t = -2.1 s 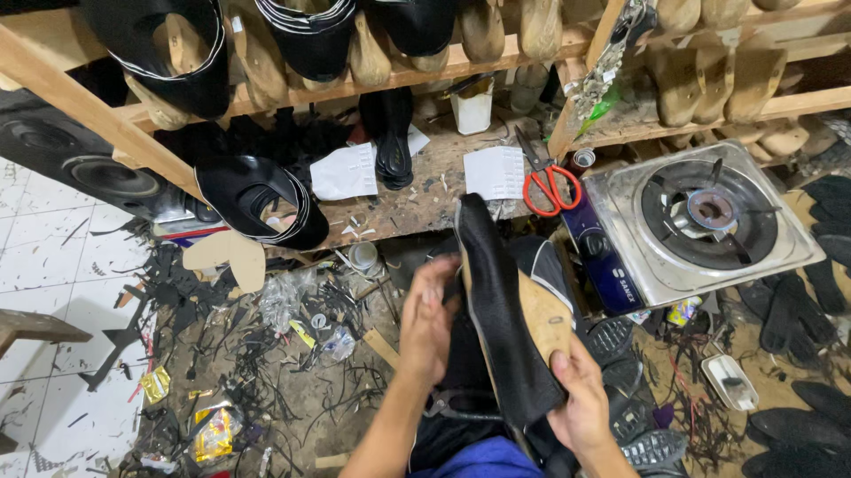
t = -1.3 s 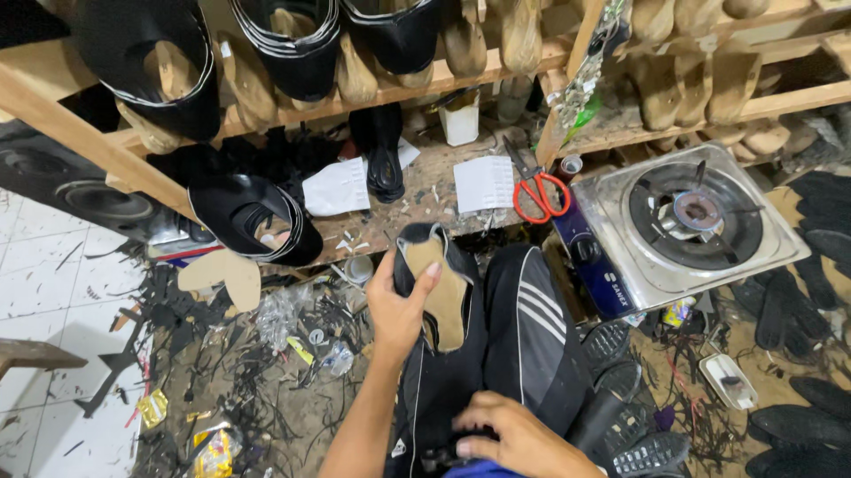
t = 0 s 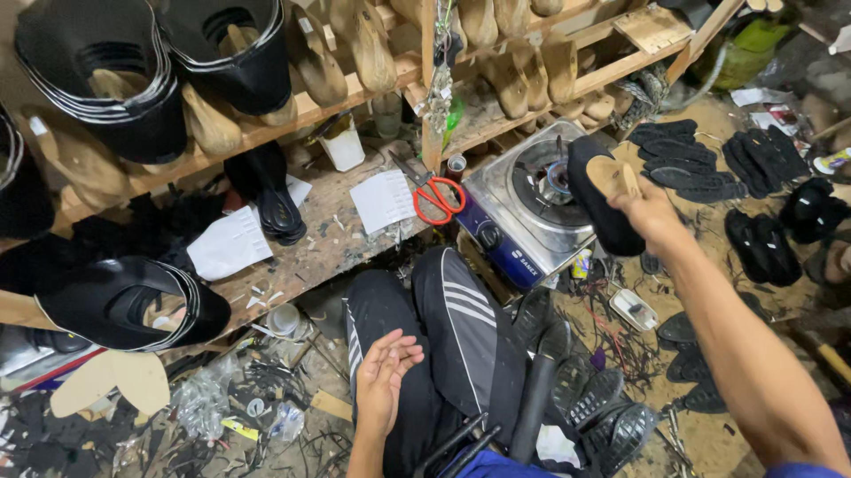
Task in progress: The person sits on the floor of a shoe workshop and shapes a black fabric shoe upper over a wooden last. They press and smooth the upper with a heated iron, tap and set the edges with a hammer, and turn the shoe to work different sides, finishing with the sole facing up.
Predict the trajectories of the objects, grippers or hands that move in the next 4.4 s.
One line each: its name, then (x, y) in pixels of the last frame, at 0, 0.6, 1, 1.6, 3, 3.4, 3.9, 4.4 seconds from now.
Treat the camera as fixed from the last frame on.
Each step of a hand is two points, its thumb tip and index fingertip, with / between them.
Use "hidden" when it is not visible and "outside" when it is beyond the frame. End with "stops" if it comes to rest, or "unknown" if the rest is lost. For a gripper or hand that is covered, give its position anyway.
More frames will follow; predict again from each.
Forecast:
black shoe upper on wooden last: (605, 194) (381, 333) (437, 272) (458, 265) (431, 280) stops
metal lasting pliers: (459, 449) (459, 449) (479, 379) (518, 247) (522, 297) (483, 296) (496, 288) (502, 293)
left hand: (393, 352)/(400, 334) (353, 299)/(340, 267) (463, 269)/(448, 222) (465, 257)/(460, 222) (460, 286)/(453, 245) (457, 283)/(455, 234) (460, 278)/(459, 234) (463, 273)/(463, 231)
right hand: (609, 197)/(615, 167) (446, 370)/(438, 378) (421, 451)/(413, 448) (496, 268)/(507, 253) (509, 286)/(497, 297) (472, 293)/(463, 300) (484, 287)/(485, 301) (493, 283)/(486, 293)

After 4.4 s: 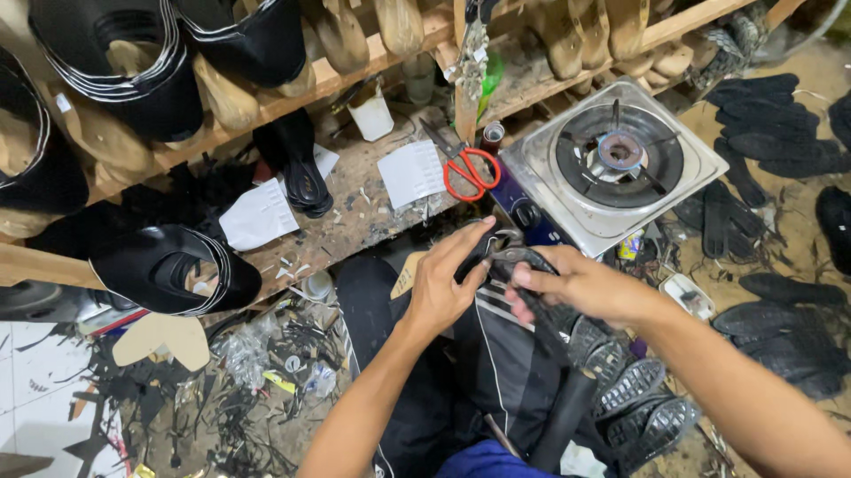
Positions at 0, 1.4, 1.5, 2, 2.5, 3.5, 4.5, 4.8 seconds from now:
black shoe upper on wooden last: (455, 266) (442, 269) (445, 269) (436, 274) (442, 273) (455, 276) (453, 289) (458, 289)
metal lasting pliers: (529, 285) (514, 265) (509, 259) (493, 260) (499, 254) (502, 255) (505, 269) (472, 453)
left hand: (487, 262)/(489, 218) (480, 260)/(478, 216) (476, 263)/(479, 215) (454, 248)/(459, 216) (460, 243)/(468, 217) (468, 238)/(477, 220) (476, 241)/(489, 235) (473, 241)/(485, 218)
right hand: (519, 274)/(512, 284) (541, 288)/(528, 267) (529, 291)/(522, 272) (509, 275)/(508, 259) (516, 273)/(513, 258) (520, 274)/(520, 260) (496, 280)/(495, 262) (494, 461)/(492, 431)

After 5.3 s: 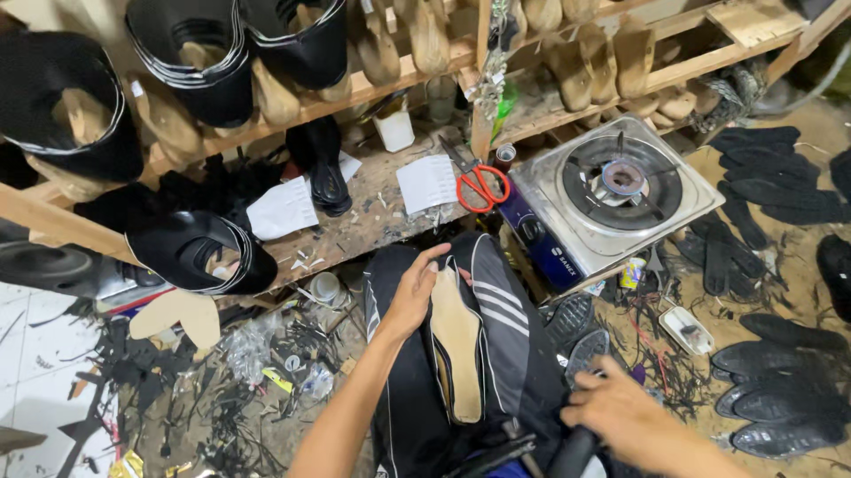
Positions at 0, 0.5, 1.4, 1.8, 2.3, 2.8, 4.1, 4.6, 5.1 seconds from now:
black-handled hammer: (574, 451) (545, 311) (493, 300) (490, 302) (489, 302) (531, 322) (483, 342) (491, 315) (487, 287)
left hand: (437, 266)/(451, 249) (466, 291)/(469, 270) (462, 291)/(462, 267) (462, 291)/(461, 272) (460, 292)/(460, 273) (464, 291)/(463, 267) (402, 253)/(465, 258) (403, 254)/(461, 257) (407, 257)/(457, 257)
right hand: (601, 439)/(574, 425) (531, 332)/(534, 301) (482, 314)/(490, 288) (476, 313)/(481, 290) (476, 316)/(481, 299) (501, 317)/(501, 304) (482, 358)/(494, 333) (480, 327)/(483, 301) (478, 309)/(496, 292)

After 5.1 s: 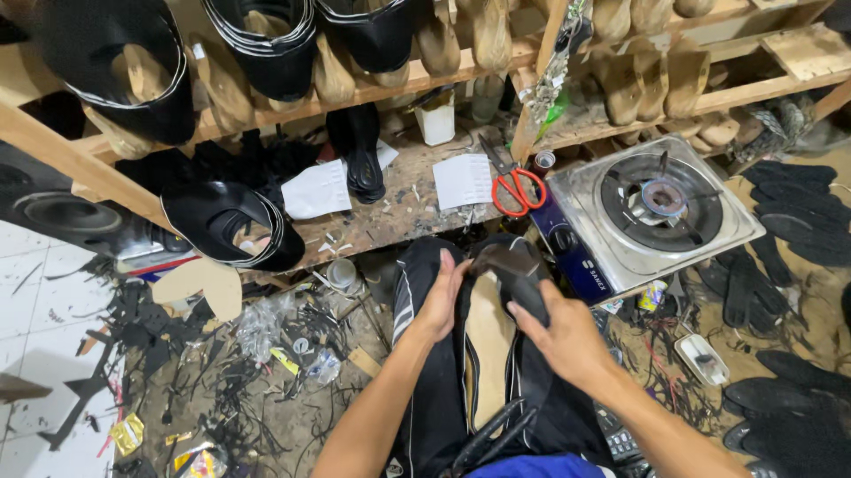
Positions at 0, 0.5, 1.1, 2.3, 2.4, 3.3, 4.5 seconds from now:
black shoe upper on wooden last: (488, 345) (491, 346) (497, 352) (537, 344) (568, 337) (699, 230) (452, 267)
black-handled hammer: (527, 292) (531, 289) (508, 197) (446, 200) stops
left hand: (442, 252)/(490, 258) (441, 253)/(486, 259) (497, 329)/(492, 310) (505, 313)/(506, 274) (489, 309)/(513, 276) (466, 319)/(481, 308) (455, 249)/(437, 226)
right hand: (514, 313)/(532, 298) (521, 313)/(535, 296) (504, 219)/(508, 217) (589, 385)/(518, 350) (629, 391)/(546, 339) (716, 242)/(719, 220) (497, 449)/(487, 430)

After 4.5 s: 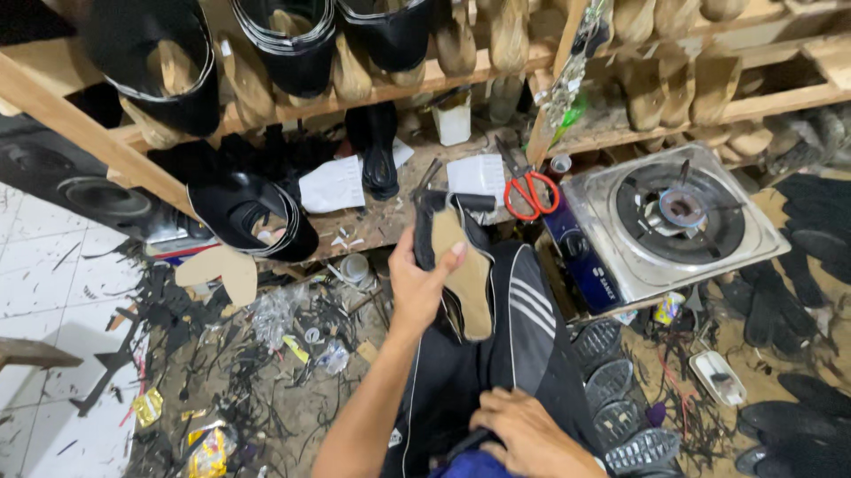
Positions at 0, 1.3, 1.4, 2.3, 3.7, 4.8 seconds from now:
black shoe upper on wooden last: (455, 266) (479, 328) (478, 329) (486, 264) (472, 252) (459, 268)
metal lasting pliers: (472, 445) (514, 279) (518, 278) (532, 269) (496, 256) (476, 283)
left hand: (459, 249)/(443, 225) (469, 289)/(465, 274) (478, 297)/(476, 271) (495, 261)/(490, 220) (460, 242)/(456, 182) (455, 258)/(452, 204)
right hand: (491, 448)/(482, 429) (490, 302)/(501, 288) (492, 304)/(506, 295) (529, 306)/(509, 291) (508, 276)/(520, 262) (484, 307)/(492, 287)

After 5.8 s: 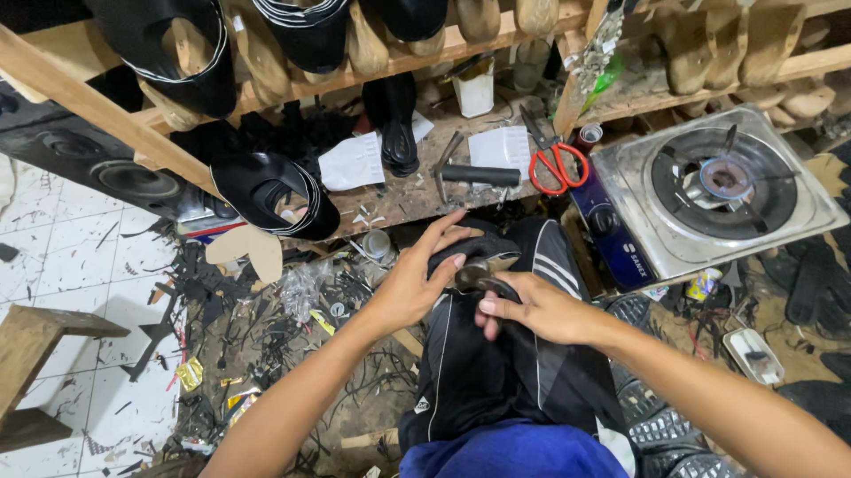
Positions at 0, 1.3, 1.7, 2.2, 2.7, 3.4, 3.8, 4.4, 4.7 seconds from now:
black shoe upper on wooden last: (472, 259) (505, 308) (502, 309) (514, 315) (514, 314) (515, 320) stops
metal lasting pliers: (489, 285) hidden (526, 429) stops
black-handled hammer: (476, 174) (467, 174) (541, 170) (600, 285) (586, 308) (552, 269) (570, 279) (559, 270) (525, 220)
left hand: (459, 261)/(460, 212) (471, 228)/(517, 240) (473, 214)/(520, 237) (487, 208)/(531, 241) (486, 210)/(532, 242) (487, 222)/(514, 234) (485, 218)/(521, 239) (482, 220)/(524, 244) (470, 227)/(501, 229)
right hand: (479, 304)/(479, 301) (465, 184)/(466, 161) (535, 194)/(537, 183) (578, 305)/(578, 312) (563, 319)/(565, 309) (542, 289)/(561, 267) (549, 293)/(556, 285) (542, 291)/(550, 274) (521, 240)/(529, 247)

